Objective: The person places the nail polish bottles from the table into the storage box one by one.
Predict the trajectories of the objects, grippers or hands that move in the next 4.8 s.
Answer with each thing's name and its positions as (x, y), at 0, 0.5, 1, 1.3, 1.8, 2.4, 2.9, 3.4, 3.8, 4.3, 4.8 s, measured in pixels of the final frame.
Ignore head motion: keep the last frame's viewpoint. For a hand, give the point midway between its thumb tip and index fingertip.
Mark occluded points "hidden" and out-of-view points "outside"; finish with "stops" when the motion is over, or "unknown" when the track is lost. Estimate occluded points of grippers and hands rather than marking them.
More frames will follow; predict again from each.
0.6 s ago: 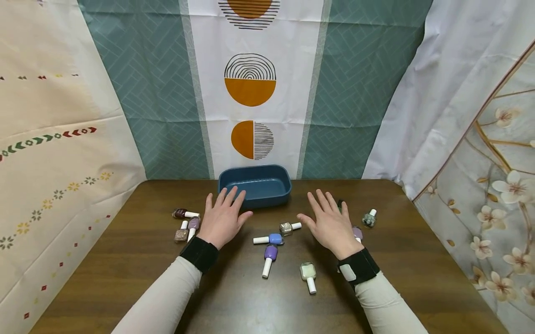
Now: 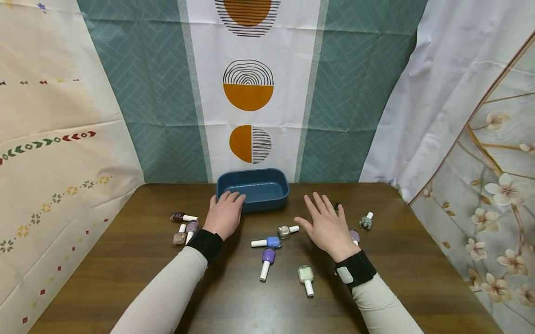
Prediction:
blue plastic storage box: (252, 189) (254, 190) (261, 196) (262, 197) stops
left hand: (241, 202) (239, 205) (244, 210) (245, 212) (249, 213) (251, 216) (225, 217) (218, 217) (214, 216) (203, 218) unknown

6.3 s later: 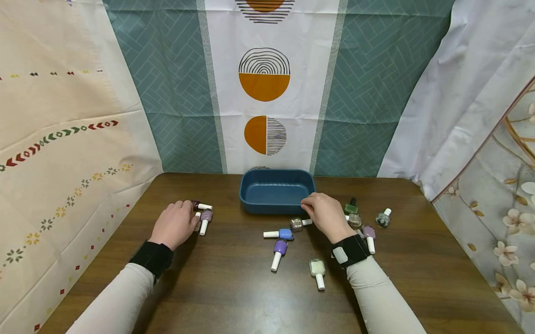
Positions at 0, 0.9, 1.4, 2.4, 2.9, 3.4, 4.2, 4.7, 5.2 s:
brown glitter nail polish bottle: hidden (193, 220) (193, 220) (214, 205) (237, 196) (254, 194) (261, 189) stops
left hand: (190, 215) (189, 224) (188, 225) (207, 209) (230, 201) (247, 197) (254, 191) stops

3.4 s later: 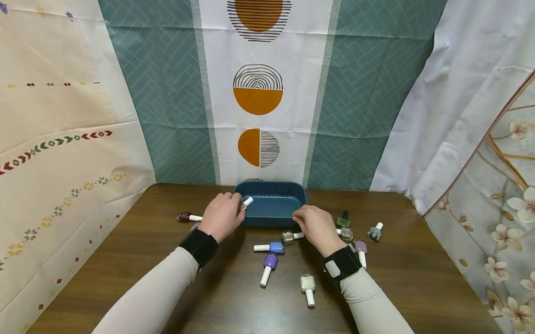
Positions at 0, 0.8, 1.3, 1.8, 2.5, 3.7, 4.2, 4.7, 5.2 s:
brown glitter nail polish bottle: (244, 206) (251, 201) (253, 203) (254, 204) (254, 206) stops
left hand: (238, 209) (246, 203) (247, 205) (248, 206) (247, 207) (249, 209) (255, 201) (250, 194) (236, 200)

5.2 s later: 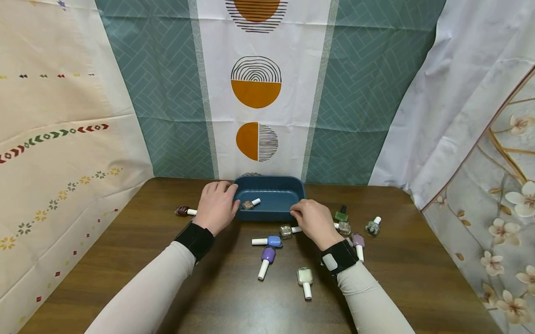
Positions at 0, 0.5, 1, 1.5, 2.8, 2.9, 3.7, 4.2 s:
left hand: (234, 194) (219, 205) (202, 211) (192, 220) (182, 235) stops

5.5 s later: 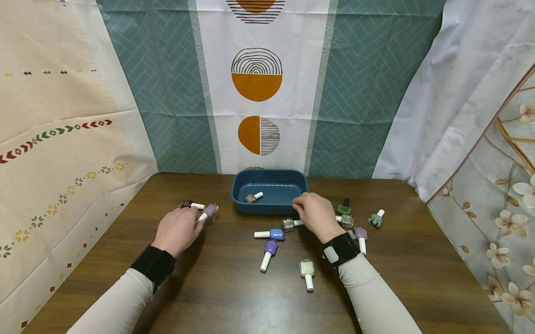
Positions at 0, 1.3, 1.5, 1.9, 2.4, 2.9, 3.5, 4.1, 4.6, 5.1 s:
mauve nail polish bottle: (208, 212) (236, 193) (239, 190) (243, 189) (249, 187) (258, 189) (264, 192) (267, 194) stops
left hand: (195, 223) (222, 202) (226, 199) (231, 198) (237, 195) (245, 193) (252, 195) (255, 197) stops

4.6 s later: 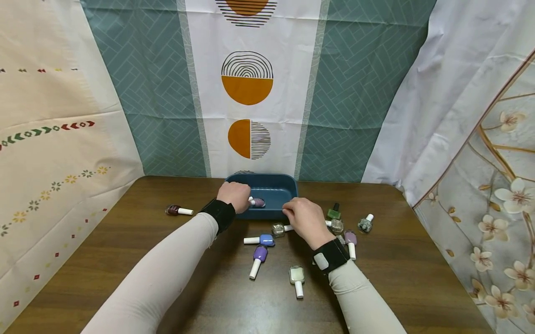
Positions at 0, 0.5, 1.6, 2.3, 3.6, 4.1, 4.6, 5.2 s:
left hand: (245, 203) (245, 203) (243, 204) (241, 203) (226, 193) (207, 197) (192, 202) (180, 207)

